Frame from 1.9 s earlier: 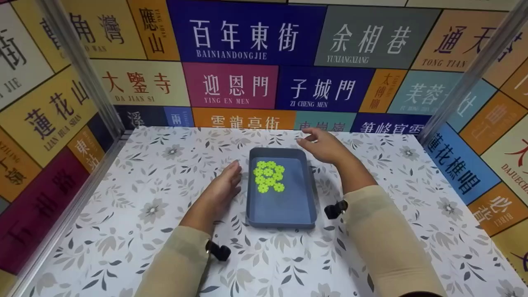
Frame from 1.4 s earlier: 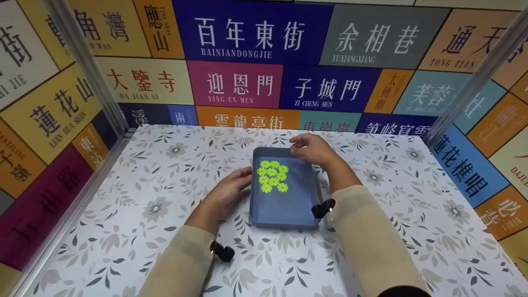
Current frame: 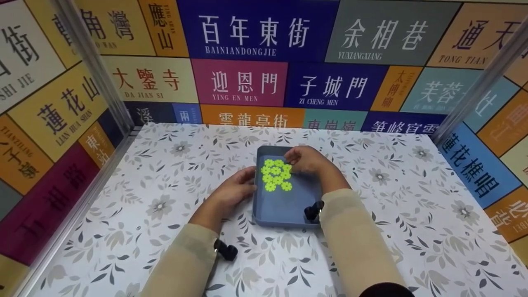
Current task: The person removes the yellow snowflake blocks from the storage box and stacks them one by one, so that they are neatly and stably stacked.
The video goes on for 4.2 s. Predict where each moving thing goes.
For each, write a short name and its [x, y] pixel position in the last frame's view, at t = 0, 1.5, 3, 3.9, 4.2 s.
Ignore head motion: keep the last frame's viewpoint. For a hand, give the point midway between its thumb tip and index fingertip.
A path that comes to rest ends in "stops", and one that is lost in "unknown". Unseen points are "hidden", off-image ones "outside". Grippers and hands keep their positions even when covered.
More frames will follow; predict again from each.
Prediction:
yellow snowflake block: [286, 168] [289, 167] [291, 151] [329, 155] [334, 158]
right hand: [293, 161] [293, 164] [296, 146] [335, 147] [341, 151]

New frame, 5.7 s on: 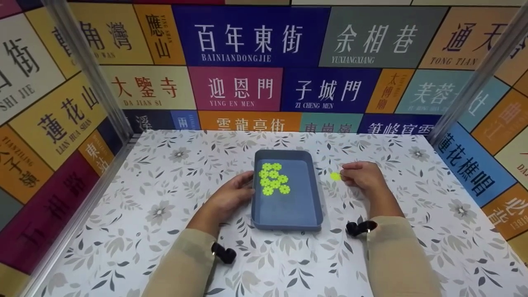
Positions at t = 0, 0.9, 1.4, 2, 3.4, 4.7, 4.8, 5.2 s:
yellow snowflake block: [283, 179] [283, 179] [283, 179] [283, 179] [283, 179] [281, 167] [282, 164] [284, 154]
right hand: [347, 165] [322, 149] [299, 141] [285, 152] [288, 173] [285, 164] [285, 162] [288, 153]

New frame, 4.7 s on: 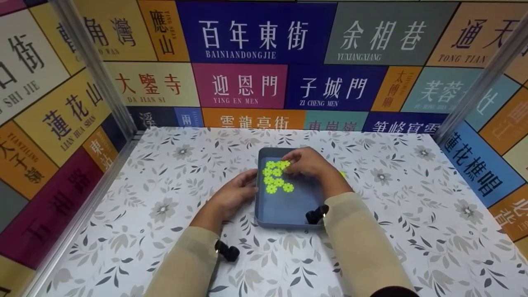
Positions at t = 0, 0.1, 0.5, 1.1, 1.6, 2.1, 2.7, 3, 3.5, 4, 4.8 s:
yellow snowflake block: [285, 165] [286, 162] [288, 152] [311, 148] [333, 155] [342, 162] [341, 170] [340, 172] stops
right hand: [288, 162] [289, 160] [292, 151] [314, 145] [335, 151] [344, 159] [344, 168] [344, 170] [344, 167] [344, 154] [315, 151]

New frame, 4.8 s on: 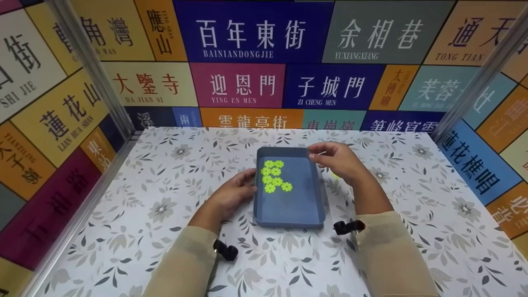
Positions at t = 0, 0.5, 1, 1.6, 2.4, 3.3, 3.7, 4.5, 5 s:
yellow snowflake block: [287, 186] [287, 186] [287, 186] [286, 186] [287, 184] [292, 159] [310, 156] [339, 164] [339, 170]
right hand: [313, 150] [291, 155] [288, 173] [292, 179] [294, 182] [298, 152] [316, 150] [346, 156] [347, 161]

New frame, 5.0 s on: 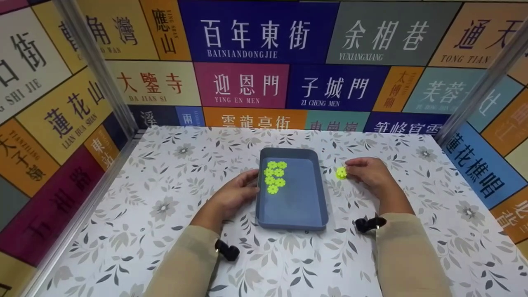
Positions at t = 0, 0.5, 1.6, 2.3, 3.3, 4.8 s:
right hand: [350, 163] [350, 164] [317, 146] [286, 152] [288, 160] [288, 160]

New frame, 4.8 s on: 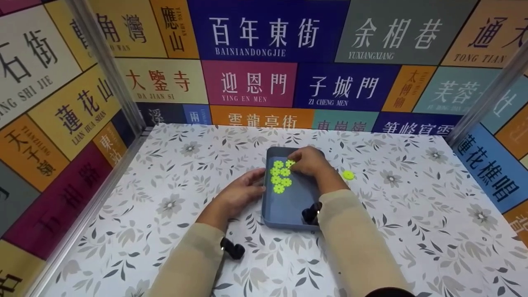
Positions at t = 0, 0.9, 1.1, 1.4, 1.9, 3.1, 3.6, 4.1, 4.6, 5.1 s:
yellow snowflake block: [290, 163] [291, 160] [289, 152] [296, 142] [328, 148] [348, 172] stops
right hand: [295, 160] [295, 158] [294, 150] [302, 141] [332, 145] [352, 169] [352, 163] [328, 149] [299, 144] [290, 156]

